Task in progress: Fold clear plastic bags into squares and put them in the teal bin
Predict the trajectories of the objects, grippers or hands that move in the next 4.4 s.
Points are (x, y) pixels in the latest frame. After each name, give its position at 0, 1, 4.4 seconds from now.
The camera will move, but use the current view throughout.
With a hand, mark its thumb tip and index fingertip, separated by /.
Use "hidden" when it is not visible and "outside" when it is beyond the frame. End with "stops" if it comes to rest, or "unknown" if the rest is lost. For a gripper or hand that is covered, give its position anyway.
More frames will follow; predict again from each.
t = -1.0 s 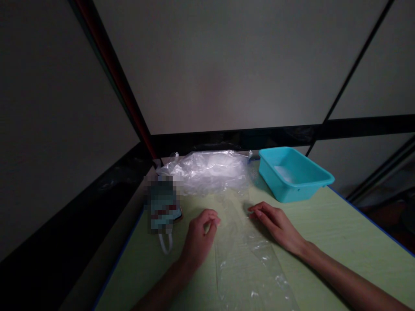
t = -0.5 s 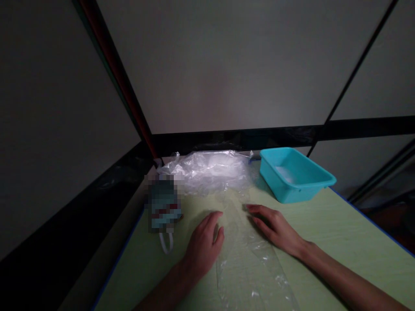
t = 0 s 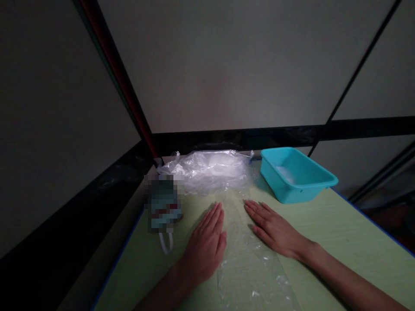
left hand: (221, 232)/(226, 212) (230, 243)/(242, 218) outside/(305, 298)
right hand: (252, 228)/(243, 208) (253, 225)/(244, 204) (246, 220)/(229, 206)

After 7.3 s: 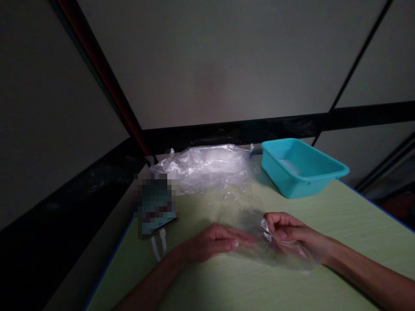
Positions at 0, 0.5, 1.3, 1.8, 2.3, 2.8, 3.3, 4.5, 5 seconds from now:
clear plastic glove-shaped bag: (259, 237) (248, 222) (245, 218) (242, 216) (243, 216) (239, 216) stops
left hand: (242, 246)/(258, 246) (234, 226)/(249, 231) (228, 212)/(241, 216) (222, 207)/(209, 187) (225, 211)/(211, 186) (217, 215)/(214, 191) (230, 227)/(233, 204) (240, 271)/(243, 223) (233, 254)/(235, 235)
right hand: (278, 234)/(274, 236) (293, 195)/(258, 209) (274, 238)/(254, 194) (266, 220)/(263, 183) (264, 216)/(261, 184) (265, 209)/(259, 188) (259, 244)/(244, 207) (274, 280)/(247, 226) (272, 237)/(274, 242)

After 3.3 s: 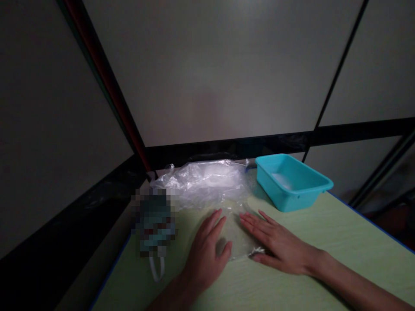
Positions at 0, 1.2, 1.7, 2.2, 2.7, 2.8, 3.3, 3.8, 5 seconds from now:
clear plastic glove-shaped bag: (236, 233) (236, 235) (236, 233) (236, 233) (236, 232) (236, 230) (238, 226) (252, 261) (229, 275)
left hand: (227, 242)/(230, 218) (238, 290)/(240, 238) (230, 270)/(233, 250) (230, 270)/(233, 253) (227, 263)/(233, 254) (227, 261)/(233, 254) (223, 250)/(231, 250) (222, 230)/(216, 242) (205, 225)/(198, 216)
right hand: (256, 259)/(240, 220) (270, 296)/(243, 240) (268, 252)/(271, 257) (269, 249)/(273, 255) (269, 246)/(262, 246) (268, 245)/(261, 246) (269, 228)/(265, 232) (262, 219)/(268, 225) (259, 254)/(247, 228)

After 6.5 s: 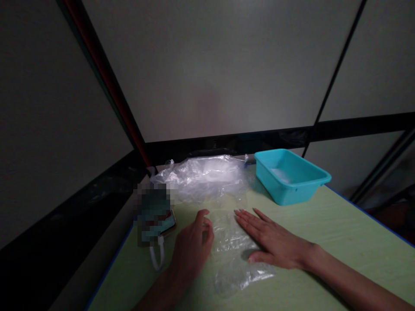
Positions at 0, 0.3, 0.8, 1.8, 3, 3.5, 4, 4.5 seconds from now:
clear plastic glove-shaped bag: (237, 254) (239, 252) (239, 251) (239, 253) (235, 246) (231, 233) (230, 225) (230, 225)
left hand: (210, 228)/(212, 216) (243, 251)/(234, 210) (241, 259)/(232, 221) (219, 223)/(222, 232) (217, 223)/(220, 232) (206, 218)/(207, 228) (202, 220)/(199, 216) (203, 220)/(200, 216)

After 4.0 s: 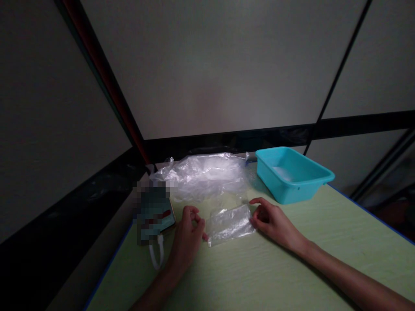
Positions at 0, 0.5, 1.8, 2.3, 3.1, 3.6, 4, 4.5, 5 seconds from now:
clear plastic glove-shaped bag: (231, 224) (231, 224) (224, 229) stops
left hand: (202, 219)/(199, 215) (204, 218)/(200, 214) (242, 265)/(251, 228) (246, 273)/(249, 230) (248, 275)/(250, 229) (247, 276)/(252, 230) (250, 279)/(253, 233) (249, 278)/(252, 232) (249, 278)/(252, 230)
right hand: (253, 219)/(248, 207) (253, 220)/(243, 208) (259, 238)/(249, 234) (258, 242)/(248, 234) (254, 239)/(245, 226) (255, 239)/(248, 232) (255, 236)/(245, 225) (255, 232)/(249, 228) (255, 236)/(244, 227)

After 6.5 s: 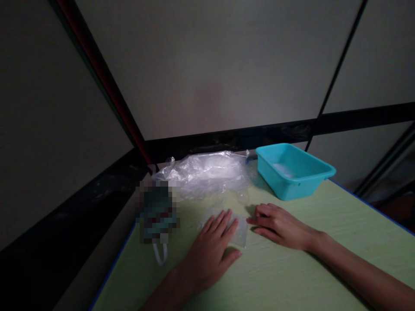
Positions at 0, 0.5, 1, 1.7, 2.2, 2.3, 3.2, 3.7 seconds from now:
clear plastic glove-shaped bag: (225, 225) (227, 227) (228, 236) (227, 240) (234, 241) (233, 240) (232, 223) (228, 223)
left hand: (237, 253)/(240, 221) (228, 241)/(228, 213) (224, 235)/(223, 209) (229, 234)/(229, 209) (218, 229)/(226, 227) (218, 229)/(225, 230) (218, 227)/(211, 203) (216, 228)/(210, 205)
right hand: (255, 232)/(247, 226) (254, 229)/(246, 219) (254, 243)/(253, 247) (248, 251)/(245, 252) (260, 264)/(241, 259) (260, 267)/(241, 261) (237, 215)/(239, 207) (238, 220)/(232, 213)

